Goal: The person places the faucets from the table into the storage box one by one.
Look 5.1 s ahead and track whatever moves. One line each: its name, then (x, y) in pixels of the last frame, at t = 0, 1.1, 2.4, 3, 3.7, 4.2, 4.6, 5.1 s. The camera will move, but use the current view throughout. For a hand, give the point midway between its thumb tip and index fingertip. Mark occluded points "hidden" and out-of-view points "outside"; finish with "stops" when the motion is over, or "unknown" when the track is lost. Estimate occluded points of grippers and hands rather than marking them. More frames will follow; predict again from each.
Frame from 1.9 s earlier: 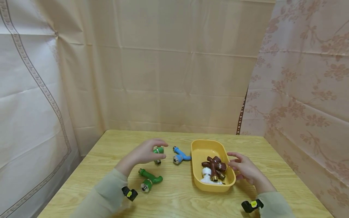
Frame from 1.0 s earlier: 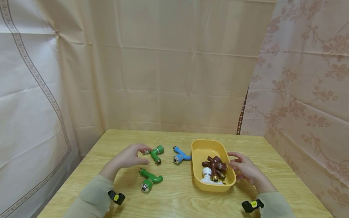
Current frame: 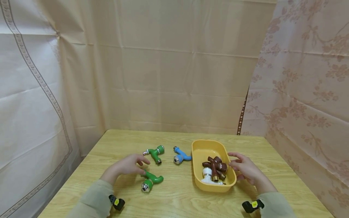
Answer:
green faucet: (151, 179) (150, 179) (151, 178) (151, 177) (152, 170) (151, 164) (150, 161) (152, 161)
left hand: (148, 169) (148, 175) (146, 176) (148, 175) (149, 169) (147, 163) stops

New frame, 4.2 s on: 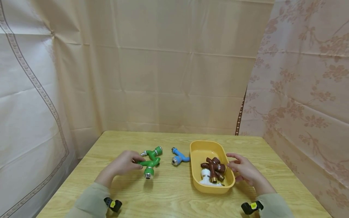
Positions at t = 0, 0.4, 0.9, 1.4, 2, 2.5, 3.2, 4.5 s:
green faucet: (149, 166) (148, 162) (149, 163) (153, 163) (161, 157) (171, 154) (183, 153) (204, 158)
left hand: (145, 165) (143, 161) (145, 163) (148, 162) (157, 157) (166, 153) (177, 151) (198, 157)

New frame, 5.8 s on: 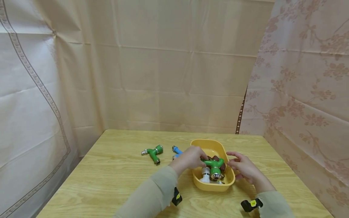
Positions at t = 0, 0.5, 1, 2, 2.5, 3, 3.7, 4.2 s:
green faucet: (214, 167) (211, 173) stops
left hand: (207, 165) (210, 165) (209, 165) (204, 153) (196, 145) (186, 139) (172, 134) (166, 134)

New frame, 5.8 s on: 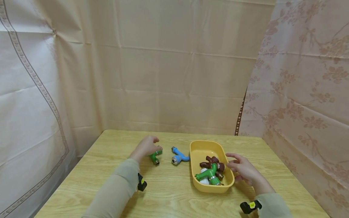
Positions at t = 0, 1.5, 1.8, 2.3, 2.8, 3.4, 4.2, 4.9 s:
green faucet: (154, 156) (156, 153) (156, 153) (156, 153) (156, 153) (157, 150) (162, 144) (169, 141)
left hand: (161, 144) (160, 150) (161, 151) (160, 150) (161, 150) (162, 146) (167, 140) (176, 137)

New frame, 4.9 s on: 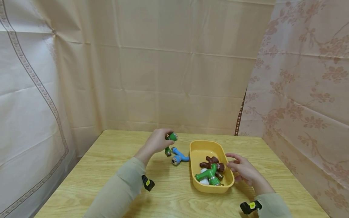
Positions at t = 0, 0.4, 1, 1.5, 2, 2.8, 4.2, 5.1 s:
green faucet: (168, 142) (172, 142) (179, 145) (186, 146) (193, 150) (201, 154) (200, 163) (200, 163)
left hand: (175, 137) (179, 138) (186, 140) (193, 142) (201, 145) (209, 151) (211, 153) (206, 145)

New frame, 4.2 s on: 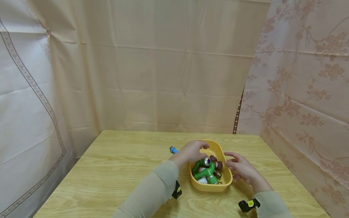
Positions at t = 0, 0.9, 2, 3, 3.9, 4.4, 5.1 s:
left hand: (209, 152) (204, 144) (190, 135) (182, 139) (180, 148) (179, 153) (179, 157)

